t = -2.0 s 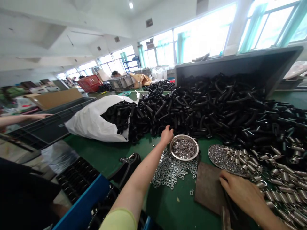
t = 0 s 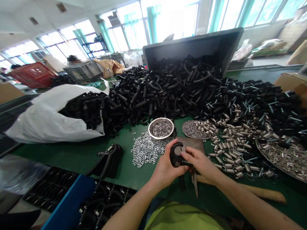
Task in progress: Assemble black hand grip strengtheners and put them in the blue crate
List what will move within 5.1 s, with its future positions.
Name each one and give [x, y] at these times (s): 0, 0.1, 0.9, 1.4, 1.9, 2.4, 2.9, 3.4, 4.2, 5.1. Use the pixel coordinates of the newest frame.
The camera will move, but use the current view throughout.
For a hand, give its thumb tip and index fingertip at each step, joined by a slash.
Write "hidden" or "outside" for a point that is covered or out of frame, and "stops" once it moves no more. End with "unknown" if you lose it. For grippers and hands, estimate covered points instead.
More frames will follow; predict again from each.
black gripper handle with spring: [190, 166] [189, 167] [185, 161] [183, 160] [183, 160] [183, 160] [184, 159] [184, 161] [183, 161] [177, 154]
black hooked gripper handle: [174, 159] [173, 159] [176, 147] [173, 156] [173, 156] [173, 156] [173, 155] [178, 149] [176, 150] [187, 162]
wooden-handled hammer: [229, 186] [229, 186] [229, 186] [229, 186] [229, 186] [229, 186] [225, 184] [227, 171] [219, 169] [252, 196]
left hand: [187, 168]/[176, 141] [187, 167]/[174, 142] [180, 148]/[176, 139] [161, 131]/[161, 131] [163, 132]/[162, 131] [161, 127]/[162, 128] [178, 148]/[177, 150] [182, 151]/[180, 151] [178, 157]/[175, 149] [189, 161]/[189, 155]
right hand: [181, 153]/[180, 158] [181, 151]/[183, 157] [180, 143]/[184, 144] [165, 128]/[166, 129] [176, 131]/[175, 133] [184, 140]/[180, 139] [198, 164]/[198, 162] [212, 165]/[204, 159] [200, 158]/[194, 152] [237, 196]/[228, 182]

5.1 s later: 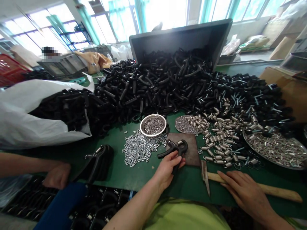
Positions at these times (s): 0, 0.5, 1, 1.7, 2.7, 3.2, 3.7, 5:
black gripper handle with spring: [170, 150] [175, 149] [173, 152] [174, 153] [175, 152] [173, 154] stops
wooden-handled hammer: [239, 184] [236, 181] [236, 181] [236, 181] [236, 181] [236, 181] [241, 179] [220, 157]
left hand: [181, 157]/[181, 151] [180, 145]/[180, 142] [182, 126]/[182, 126] [184, 141]/[181, 141] [182, 149]/[180, 148] [182, 147]/[179, 147] [183, 150]/[181, 149] [184, 152]/[182, 149]
right hand: [226, 185]/[218, 173] [211, 151]/[207, 149] [186, 124]/[186, 126] [188, 125]/[187, 126] [183, 139]/[183, 140] [204, 155]/[200, 150] [224, 176]/[222, 172] [205, 148]/[198, 141]

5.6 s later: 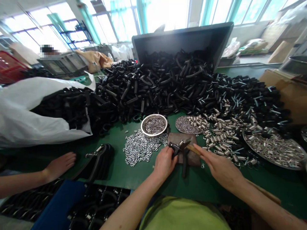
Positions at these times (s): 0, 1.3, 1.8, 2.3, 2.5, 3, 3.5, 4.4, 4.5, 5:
black gripper handle with spring: [176, 153] [157, 145] [90, 156] [93, 154] stops
black hooked gripper handle: [185, 160] [165, 151] [99, 157] stops
wooden-handled hammer: [221, 167] hidden hidden [233, 180] stops
black gripper handle: hidden hidden hidden hidden [169, 102] [158, 98] [151, 148] [167, 158] [167, 160] [177, 170]
steel coil spring: hidden hidden hidden hidden hidden hidden [208, 144] [187, 157] [186, 157] [189, 151]
left hand: [176, 156]/[174, 155] [154, 150]/[152, 150] [88, 153]/[86, 155] [166, 108]/[170, 106] [170, 103]/[172, 103] [162, 100]/[161, 101] [153, 148]/[155, 147] [184, 160]/[182, 157] [182, 161]/[181, 158] [188, 164]/[184, 163]

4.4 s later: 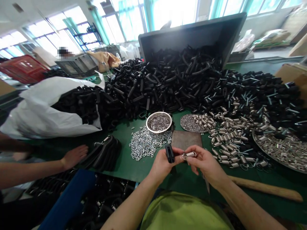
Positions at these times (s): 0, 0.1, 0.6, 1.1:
black gripper handle: [170, 155] [170, 156] [180, 166] [187, 163]
steel coil spring: [190, 155] [189, 155] [192, 148] [192, 151]
left hand: [186, 157]/[185, 154] [185, 158]/[184, 155] [191, 162]/[187, 160] [200, 168]/[195, 164]
right hand: [186, 158]/[186, 154] [186, 156]/[185, 153] [190, 151]/[188, 147] [189, 154]/[187, 152]

